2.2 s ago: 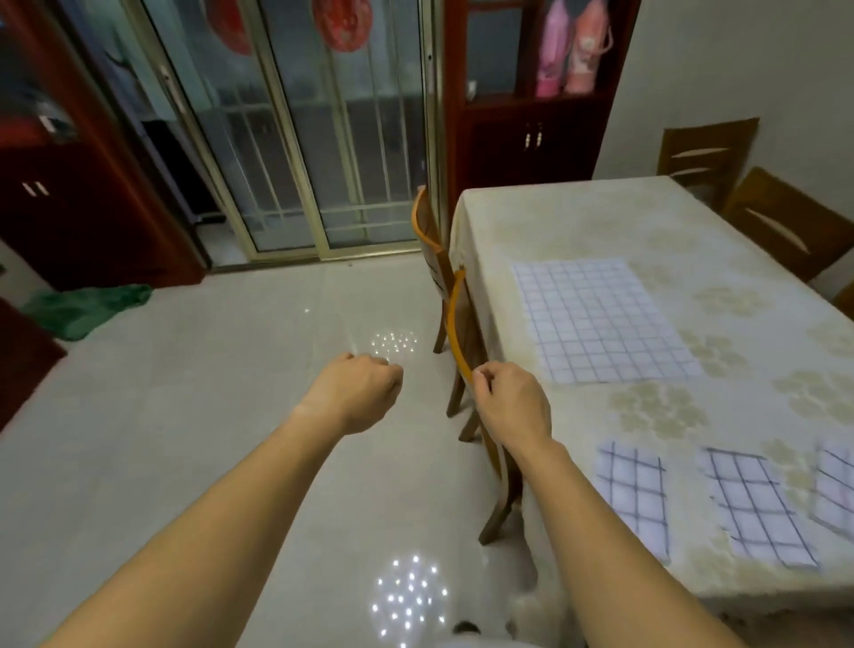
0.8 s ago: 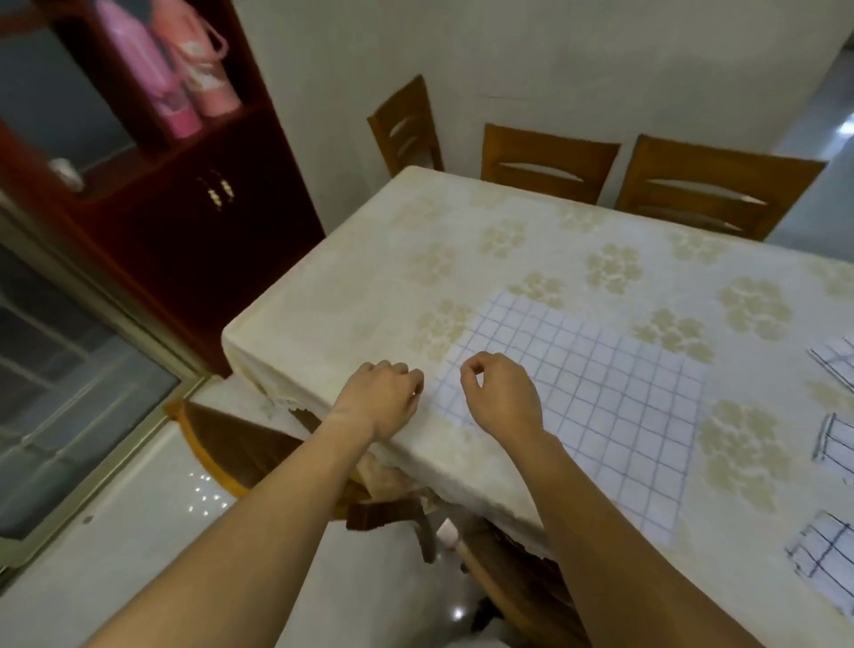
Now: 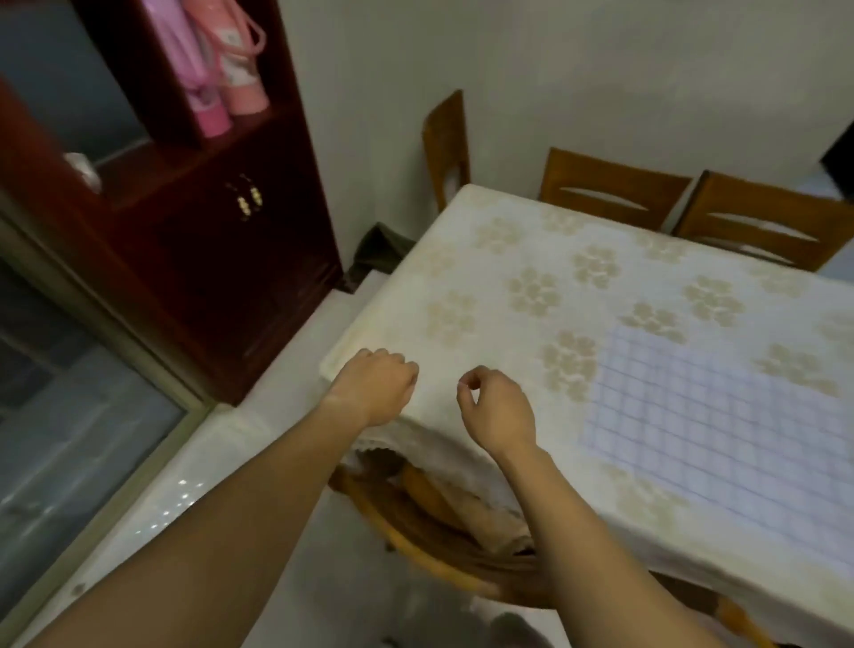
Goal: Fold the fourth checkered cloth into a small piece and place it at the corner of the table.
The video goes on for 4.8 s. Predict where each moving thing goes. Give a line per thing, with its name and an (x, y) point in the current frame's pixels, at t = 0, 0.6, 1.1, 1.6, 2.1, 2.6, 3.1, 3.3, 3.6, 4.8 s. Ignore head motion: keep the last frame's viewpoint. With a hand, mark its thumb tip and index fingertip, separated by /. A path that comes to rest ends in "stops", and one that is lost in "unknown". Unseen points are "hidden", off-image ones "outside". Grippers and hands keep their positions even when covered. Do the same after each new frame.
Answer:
large white checkered cloth: (727, 438) (727, 438) (727, 438) (727, 438) (727, 438) (710, 439) (681, 434) (650, 419) (600, 389) (533, 323)
left hand: (411, 377)/(407, 379) (273, 310)/(274, 317) (298, 251)/(300, 259) (435, 258)/(439, 262) (566, 329)/(601, 331) (603, 346)/(633, 349) (579, 337)/(608, 343) (555, 324)/(583, 331) (510, 297)/(539, 307) (509, 268)/(537, 269)
right hand: (463, 384)/(460, 385) (323, 313)/(329, 313) (319, 269)/(330, 273) (446, 272)/(458, 278) (535, 347)/(562, 370) (591, 382)/(620, 408) (562, 367)/(587, 392) (538, 355)/(562, 378) (495, 325)/(513, 353) (485, 249)/(492, 259)

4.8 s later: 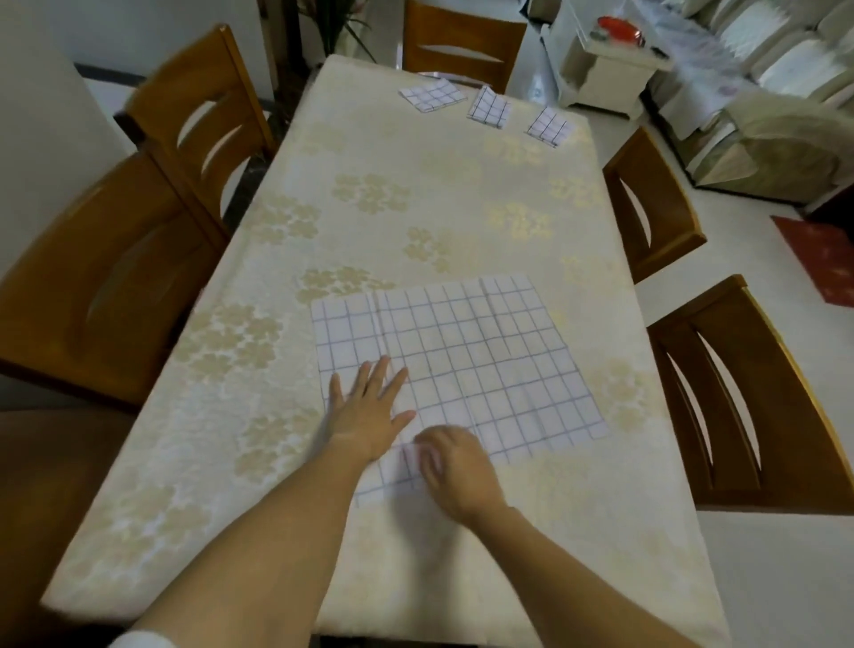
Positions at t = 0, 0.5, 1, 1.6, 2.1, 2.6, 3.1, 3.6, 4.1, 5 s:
large white checkered cloth: (447, 374) (443, 375) (435, 365) (433, 374) (433, 363) (434, 367) (431, 368) (440, 366) (434, 362) (380, 351)
left hand: (412, 408)/(401, 365) (390, 368)/(391, 324) (407, 353)/(394, 318) (428, 320)/(417, 290) (430, 311)/(421, 281) (431, 372)/(421, 335) (435, 371)/(424, 334) (434, 368)/(427, 333) (432, 367)/(428, 333) (321, 301)/(325, 311)
right hand: (421, 449)/(415, 437) (453, 367)/(468, 333) (454, 356)/(471, 325) (456, 320)/(470, 294) (453, 340)/(469, 309) (460, 390)/(485, 357) (533, 362)/(555, 376) (559, 324)/(563, 334) (512, 271)/(521, 299) (395, 300)/(406, 293)

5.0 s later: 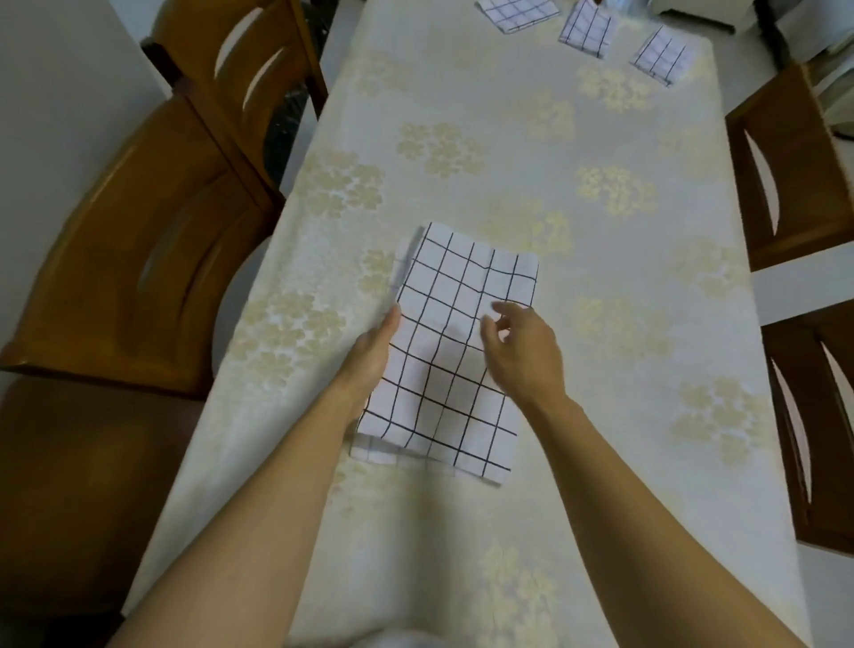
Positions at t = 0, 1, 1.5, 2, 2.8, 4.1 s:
large white checkered cloth: (450, 350) (446, 360) (448, 359) (478, 380) (467, 403) (484, 374)
left hand: (398, 308)/(396, 310) (503, 364)/(532, 331) (516, 321)/(526, 294) (533, 340)/(535, 335) (450, 316)/(442, 318) (432, 332)/(425, 293)
right hand: (487, 312)/(495, 298) (495, 392)/(517, 362) (511, 383)/(516, 395) (544, 363)/(540, 367) (567, 363)/(562, 350) (547, 354)/(578, 328)

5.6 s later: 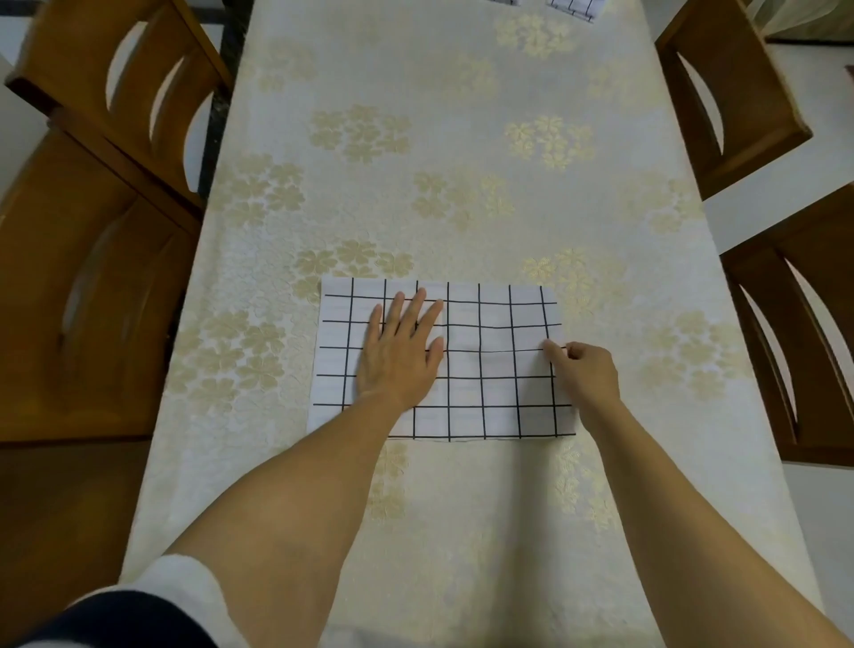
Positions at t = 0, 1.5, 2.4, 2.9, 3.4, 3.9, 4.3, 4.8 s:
large white checkered cloth: (443, 358) (392, 356) (376, 357) (377, 358) (379, 358) (381, 379) (415, 392) (439, 383)
left hand: (438, 335)/(430, 295) (388, 297)/(392, 275) (362, 341)/(347, 300) (409, 360)/(409, 320) (431, 330)/(448, 320) (431, 342)/(435, 328) (435, 324)/(425, 320) (397, 315)/(390, 318)
right hand: (547, 342)/(560, 369) (426, 308)/(420, 318) (413, 383)/(435, 338) (430, 406)/(433, 377) (435, 362)/(446, 364) (444, 366)/(448, 368) (462, 330)/(465, 340) (499, 327)/(493, 316)

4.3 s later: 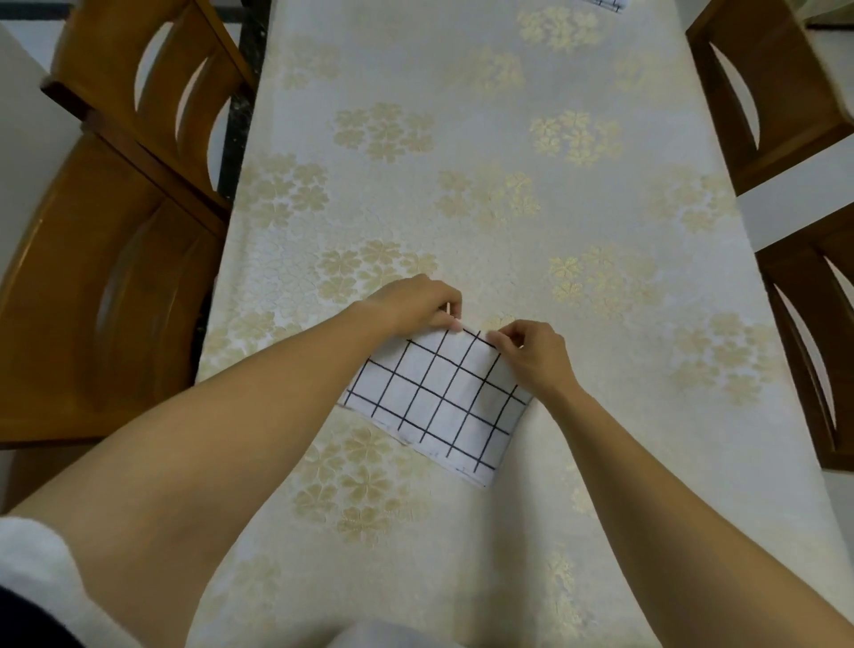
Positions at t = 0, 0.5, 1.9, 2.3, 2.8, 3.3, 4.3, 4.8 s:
large white checkered cloth: (440, 394) (464, 385) stops
left hand: (461, 326)/(450, 322) (422, 317)/(414, 320) (443, 364)/(436, 320) (413, 362)/(388, 318) (445, 366)/(442, 314) (411, 352)/(389, 308) (413, 352)/(375, 308) (428, 363)/(417, 318)
right hand: (489, 332)/(491, 343) (525, 329)/(519, 318) (460, 372)/(474, 334) (513, 383)/(536, 343) (452, 354)/(463, 321) (514, 368)/(534, 330) (509, 360)/(543, 329) (484, 374)/(509, 337)

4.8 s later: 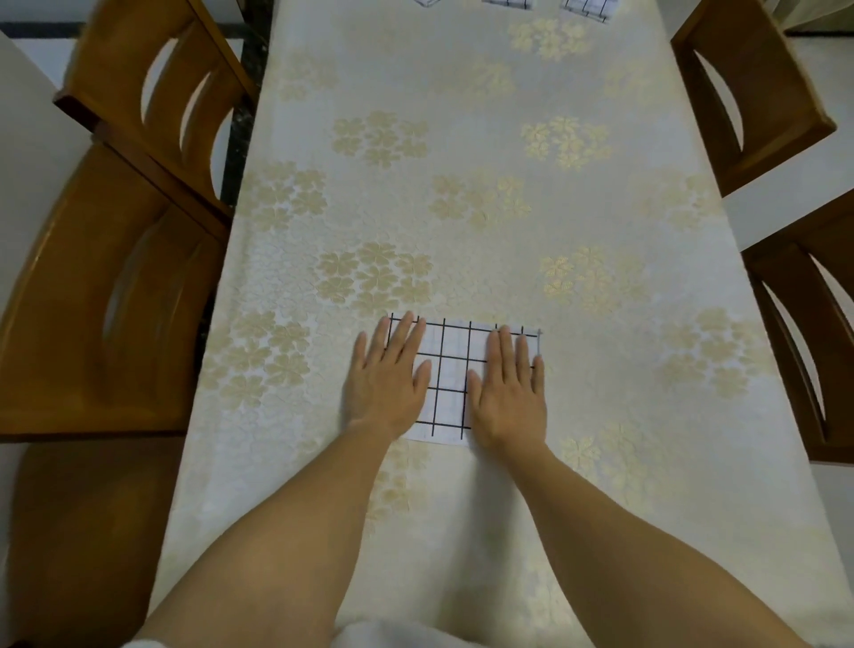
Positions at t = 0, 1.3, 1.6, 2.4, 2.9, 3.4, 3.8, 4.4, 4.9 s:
large white checkered cloth: (456, 381) (463, 381) (461, 381) (432, 378) (429, 376) (425, 375) (419, 376) stops
left hand: (424, 358)/(412, 315) (450, 358)/(441, 317) (450, 359)/(442, 316) (434, 371)/(436, 318) unknown
right hand: (477, 369)/(501, 333) (525, 369)/(526, 376) (523, 360)/(525, 371) (439, 348)/(443, 369) unknown

